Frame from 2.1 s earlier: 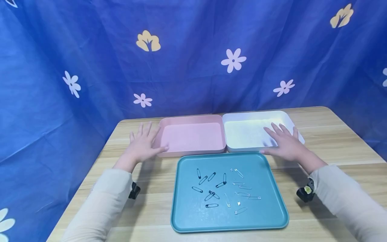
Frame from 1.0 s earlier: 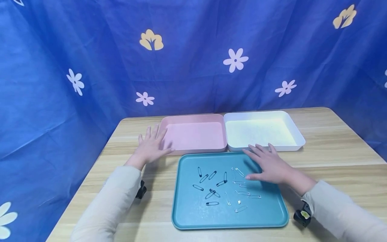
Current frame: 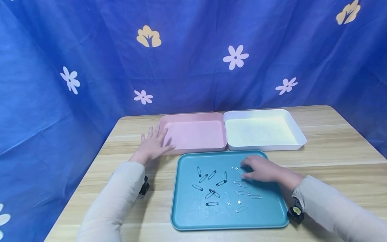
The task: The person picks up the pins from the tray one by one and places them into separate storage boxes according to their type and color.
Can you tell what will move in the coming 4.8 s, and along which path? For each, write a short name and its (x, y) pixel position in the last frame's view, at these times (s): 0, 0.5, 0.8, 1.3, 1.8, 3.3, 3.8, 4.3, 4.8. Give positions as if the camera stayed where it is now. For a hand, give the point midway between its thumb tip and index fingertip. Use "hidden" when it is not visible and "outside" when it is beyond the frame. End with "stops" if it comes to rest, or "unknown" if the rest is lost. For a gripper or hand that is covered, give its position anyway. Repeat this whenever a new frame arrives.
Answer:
silver safety pin: (239, 171) (238, 171) (237, 171) (237, 170) (237, 168) (214, 139) (202, 137) (198, 137) (195, 138)
right hand: (231, 172) (231, 173) (232, 173) (234, 173) (231, 169) (206, 140) (196, 138) (190, 138) (188, 139)

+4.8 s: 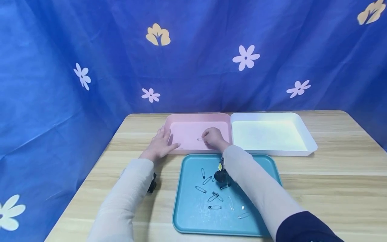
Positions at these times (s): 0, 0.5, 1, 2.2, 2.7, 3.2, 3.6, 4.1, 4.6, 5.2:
right hand: (194, 140) (196, 139) (195, 140) (208, 146) (216, 154) (224, 162) (227, 171) (228, 175) stops

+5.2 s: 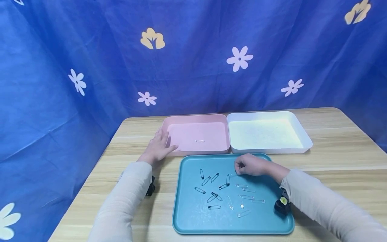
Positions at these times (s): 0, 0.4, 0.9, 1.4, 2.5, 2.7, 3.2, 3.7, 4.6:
silver safety pin: (233, 175) (226, 166) (218, 154) (208, 143) (202, 139) stops
right hand: (228, 173) (220, 166) (211, 154) (202, 144) (195, 140) (195, 140) (196, 140) (194, 141) (201, 142)

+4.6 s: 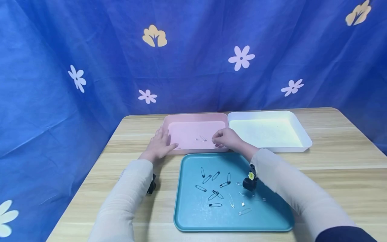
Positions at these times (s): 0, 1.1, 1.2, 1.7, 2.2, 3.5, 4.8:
silver safety pin: (241, 184) (241, 184) (241, 184) (241, 184) (242, 184) (235, 171) (218, 153)
right hand: (202, 141) (226, 162) (228, 164) (232, 179) (233, 185) (226, 171) (211, 155)

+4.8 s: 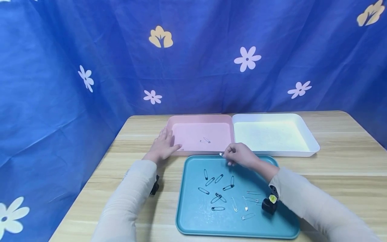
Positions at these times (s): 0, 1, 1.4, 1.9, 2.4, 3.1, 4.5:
silver safety pin: (223, 155) (214, 143) (207, 136) stops
right hand: (215, 157) (206, 143) (200, 137) (198, 138) (198, 137) (199, 135) (224, 165)

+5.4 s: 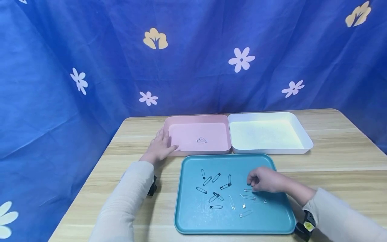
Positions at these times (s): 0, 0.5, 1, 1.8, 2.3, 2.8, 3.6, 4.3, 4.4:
silver safety pin: (250, 191) (250, 192) (249, 190) (230, 162) (222, 149) (214, 141) (208, 135) stops
right hand: (240, 189) (244, 192) (242, 187) (224, 163) (215, 152) (208, 143) (201, 136) stops

